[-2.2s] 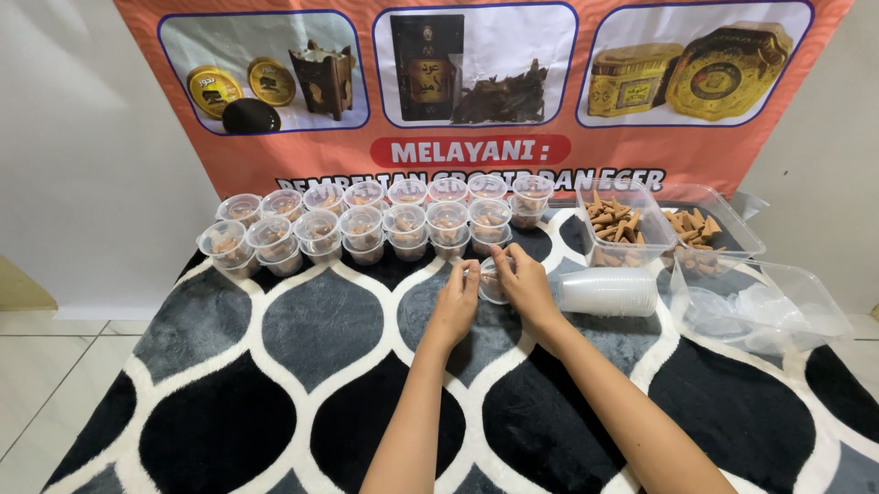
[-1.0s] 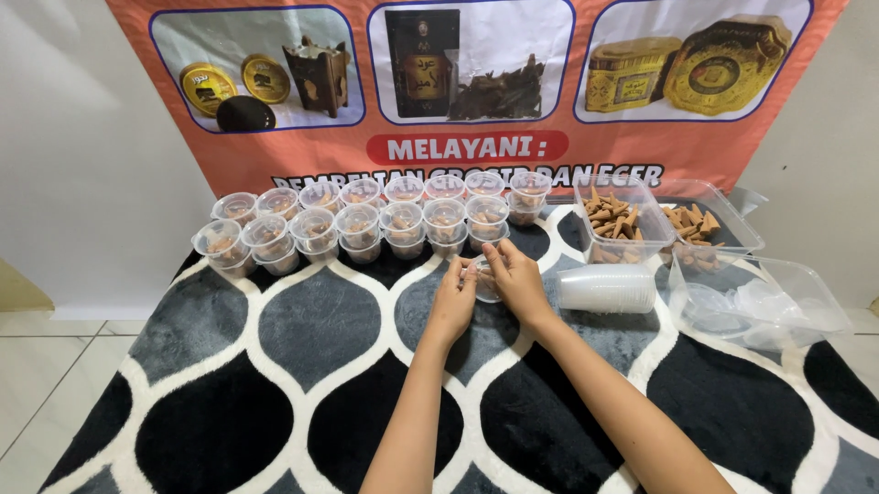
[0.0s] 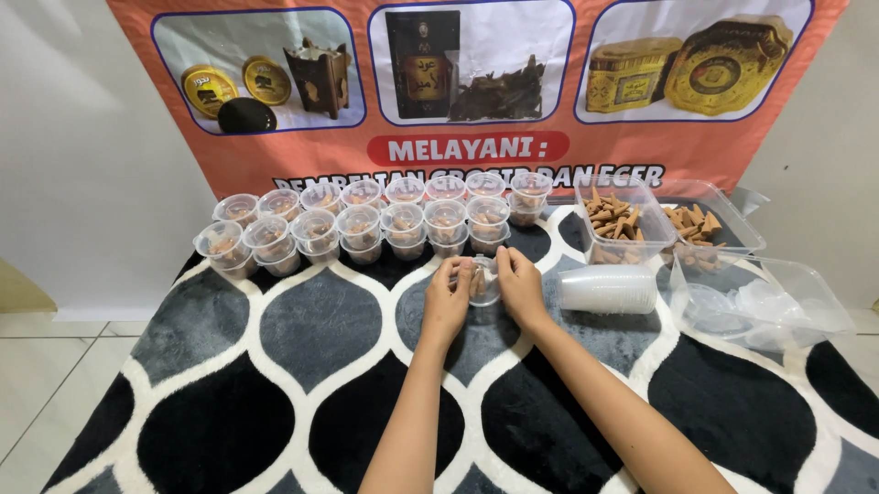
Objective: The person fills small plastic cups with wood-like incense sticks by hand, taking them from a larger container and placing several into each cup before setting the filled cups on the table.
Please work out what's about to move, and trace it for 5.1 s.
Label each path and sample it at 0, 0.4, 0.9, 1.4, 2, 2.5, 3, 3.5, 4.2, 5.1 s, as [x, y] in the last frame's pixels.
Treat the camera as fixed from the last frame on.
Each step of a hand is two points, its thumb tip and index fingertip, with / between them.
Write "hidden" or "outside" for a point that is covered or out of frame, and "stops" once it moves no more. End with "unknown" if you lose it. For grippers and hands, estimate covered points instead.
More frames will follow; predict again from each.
left hand: [469, 257]/[471, 259] [484, 264]/[484, 266] [486, 266]/[487, 268] [488, 266]/[488, 273] [479, 258]/[471, 259] [476, 257]/[468, 262] [479, 260]/[471, 265] [479, 260]/[471, 264] [464, 257]/[463, 257] [469, 257]/[469, 259]
right hand: [503, 246]/[497, 268] [485, 249]/[477, 270] [490, 249]/[483, 271] [494, 249]/[482, 268] [516, 240]/[493, 252] [495, 245]/[484, 254] [483, 251]/[476, 273] [482, 250]/[475, 267] [511, 246]/[494, 253] [486, 252]/[478, 267]

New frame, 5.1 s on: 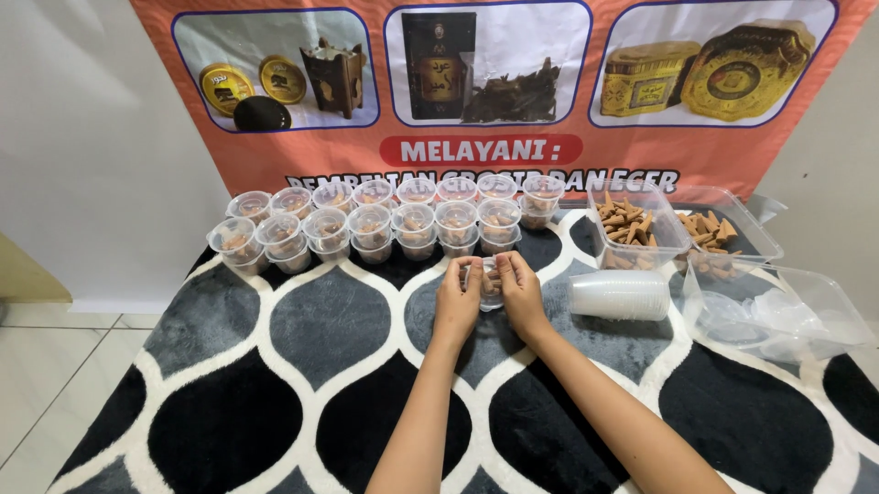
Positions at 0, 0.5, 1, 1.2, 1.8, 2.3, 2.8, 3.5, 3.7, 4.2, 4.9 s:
clear plastic cup of incense cones: [490, 285] [489, 286] [505, 267] [492, 277] [484, 285] [489, 287] [489, 287] [505, 269] [499, 271] [486, 284] [491, 290]
left hand: [478, 259]/[478, 261] [482, 260]/[475, 265] [495, 268]/[481, 270] [479, 259]/[475, 259] [474, 254]/[474, 266] [485, 257]/[479, 272] [484, 257]/[480, 272] [490, 263]/[479, 267] [483, 261]/[479, 268] [471, 256]/[470, 259] [486, 259]/[487, 262]
right hand: [496, 254]/[487, 269] [496, 253]/[491, 268] [530, 244]/[515, 257] [517, 247]/[508, 264] [494, 255]/[489, 264] [499, 255]/[493, 270] [499, 255]/[495, 270] [531, 247]/[519, 261] [527, 248]/[516, 259] [508, 257]/[500, 261] [497, 254]/[486, 263]

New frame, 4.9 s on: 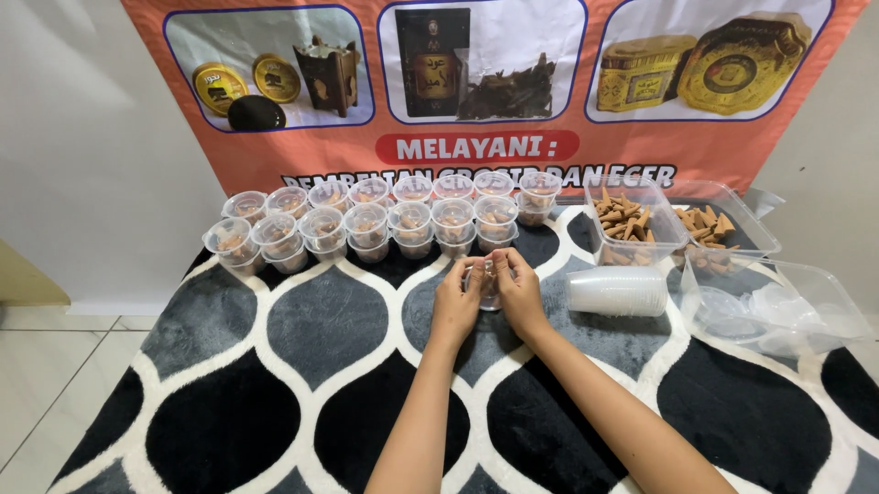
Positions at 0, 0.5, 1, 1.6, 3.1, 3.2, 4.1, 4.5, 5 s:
clear plastic cup of incense cones: [489, 287] [490, 287] [490, 284] [483, 284] [494, 291] [494, 289] [532, 269] [542, 257] [534, 246]
clear round plastic lid: [485, 279] [486, 278] [485, 277] [479, 277] [493, 287] [494, 284] [532, 262] [542, 250] [534, 239]
left hand: [483, 255]/[485, 259] [486, 255]/[487, 261] [482, 256]/[480, 259] [477, 259]/[471, 254] [487, 268]/[486, 278] [478, 265]/[480, 284] [468, 292]/[456, 275] stops
right hand: [494, 250]/[484, 260] [496, 250]/[484, 263] [504, 249]/[487, 260] [494, 251]/[493, 264] [495, 263]/[503, 276] [495, 264]/[505, 269] [534, 292]/[532, 257] [538, 271]/[553, 255] [550, 266]/[544, 257]

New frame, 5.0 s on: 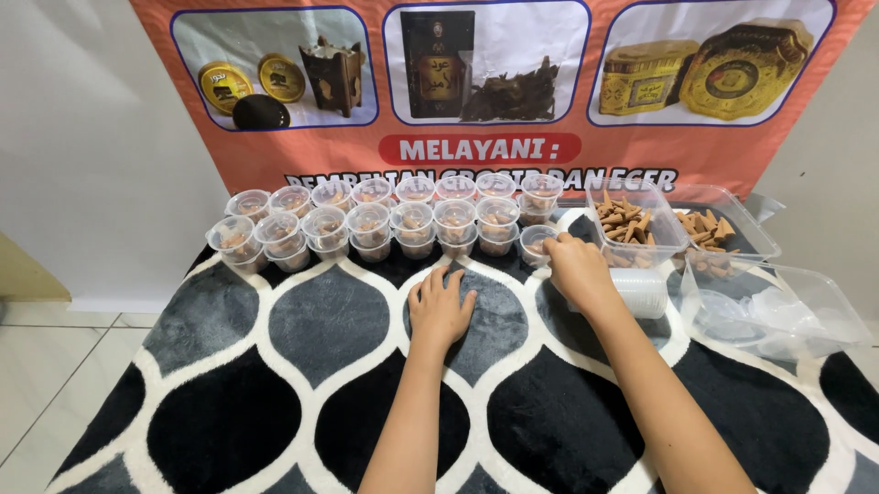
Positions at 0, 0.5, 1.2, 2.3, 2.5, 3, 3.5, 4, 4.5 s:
clear plastic cup: hidden hidden hidden hidden hidden [565, 296] [563, 299] [556, 301] [528, 292]
left hand: [472, 291]/[460, 273] [473, 291]/[460, 273] [472, 291]/[460, 273] [556, 314]/[554, 276] [565, 326]/[563, 279] [569, 321]/[566, 276] [569, 323]/[564, 277] [563, 326]/[554, 282] [531, 322]/[515, 268]
right hand: [554, 266]/[548, 257] [552, 274]/[548, 277] [541, 271]/[541, 256] [595, 312]/[582, 274] [595, 314]/[584, 276] [604, 314]/[592, 276] [600, 313]/[588, 277] [607, 313]/[595, 277] [613, 307]/[608, 277]

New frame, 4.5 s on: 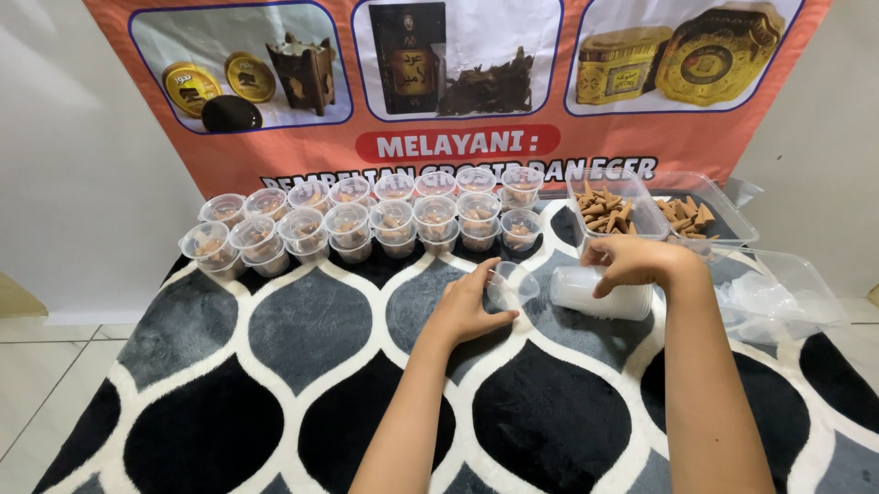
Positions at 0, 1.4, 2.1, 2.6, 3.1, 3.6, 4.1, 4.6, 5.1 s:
brown incense cones: hidden hidden hidden hidden hidden hidden [605, 223] [521, 266] [503, 296]
right hand: [595, 298]/[589, 268] [608, 228]/[590, 231] [589, 223]/[588, 229] [588, 226]/[594, 240] [589, 228]/[599, 240] [587, 224]/[588, 244] [602, 215]/[602, 215] [520, 268]/[514, 269] [504, 290]/[499, 300]

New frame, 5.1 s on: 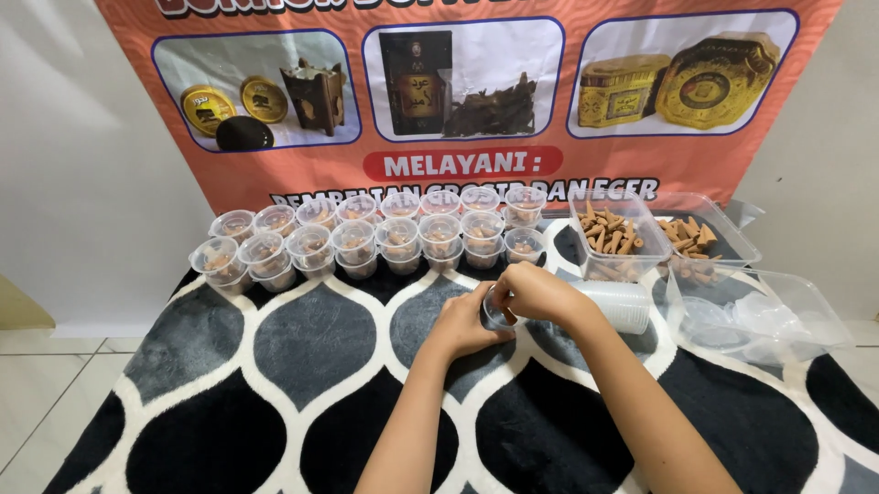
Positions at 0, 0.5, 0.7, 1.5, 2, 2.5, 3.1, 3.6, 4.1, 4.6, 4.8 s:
brown incense cones: hidden hidden hidden hidden hidden hidden hidden hidden [608, 229] [552, 259] [521, 293]
right hand: [508, 309]/[503, 318] [507, 317]/[499, 321] [506, 298]/[494, 299] [601, 234]/[602, 251] [594, 234]/[603, 256] [590, 235]/[605, 257] [589, 237]/[607, 259] [603, 240]/[612, 274] [603, 232]/[605, 253] [554, 259]/[558, 271] [520, 294]/[526, 304]

